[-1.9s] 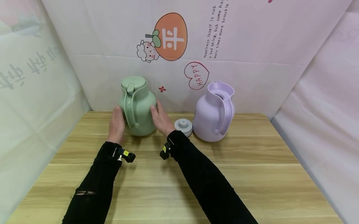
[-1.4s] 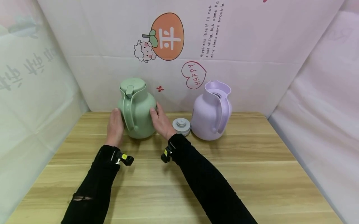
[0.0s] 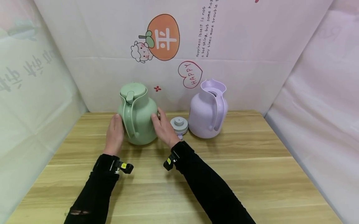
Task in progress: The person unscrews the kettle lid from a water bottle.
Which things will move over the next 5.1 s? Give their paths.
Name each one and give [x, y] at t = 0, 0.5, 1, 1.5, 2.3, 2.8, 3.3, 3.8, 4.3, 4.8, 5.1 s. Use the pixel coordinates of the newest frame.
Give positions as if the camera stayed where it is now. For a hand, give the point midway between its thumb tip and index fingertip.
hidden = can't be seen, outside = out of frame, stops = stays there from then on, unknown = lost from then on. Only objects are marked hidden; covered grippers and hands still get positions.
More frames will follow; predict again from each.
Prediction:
green kettle: [139, 118] [139, 121] [141, 124] [142, 127] [145, 132] [147, 134] [149, 136] stops
green kettle lid: [133, 91] [134, 93] [136, 95] [137, 98] [141, 102] [143, 104] [145, 106] [147, 108] stops
left hand: [121, 113] [122, 115] [123, 118] [124, 121] [128, 126] [130, 129] [132, 131] [133, 133] stops
right hand: [158, 109] [160, 111] [162, 114] [163, 117] [168, 122] [171, 124] [172, 127] [174, 128] stops

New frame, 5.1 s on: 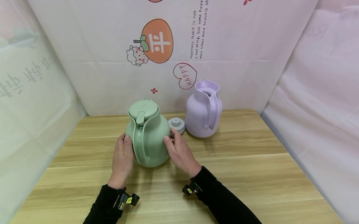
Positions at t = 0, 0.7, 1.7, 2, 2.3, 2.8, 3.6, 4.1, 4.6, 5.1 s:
left hand: [131, 134] [131, 134] [131, 132] [131, 132] [131, 132] [128, 132] [134, 146] [145, 147] [152, 144] [153, 145]

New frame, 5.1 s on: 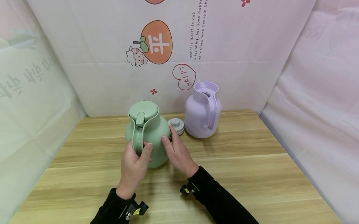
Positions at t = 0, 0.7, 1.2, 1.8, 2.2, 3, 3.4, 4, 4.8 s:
right hand: [170, 129] [170, 129] [169, 128] [173, 122] [171, 108] [144, 101] [138, 109] [139, 117] [144, 116]

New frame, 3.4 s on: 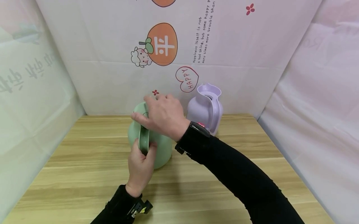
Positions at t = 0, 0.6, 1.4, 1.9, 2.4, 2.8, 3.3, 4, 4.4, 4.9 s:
right hand: [144, 110] [145, 117] [150, 117] [150, 116] [147, 113] [145, 111] [145, 111] [145, 111] [144, 112] [147, 114]

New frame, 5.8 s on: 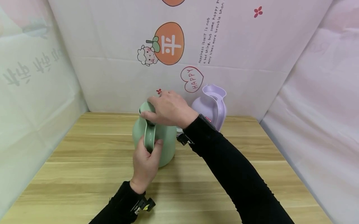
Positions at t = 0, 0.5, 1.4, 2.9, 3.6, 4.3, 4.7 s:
right hand: [151, 111] [149, 108] [150, 110] [143, 102] [150, 112] [149, 110] [146, 110]

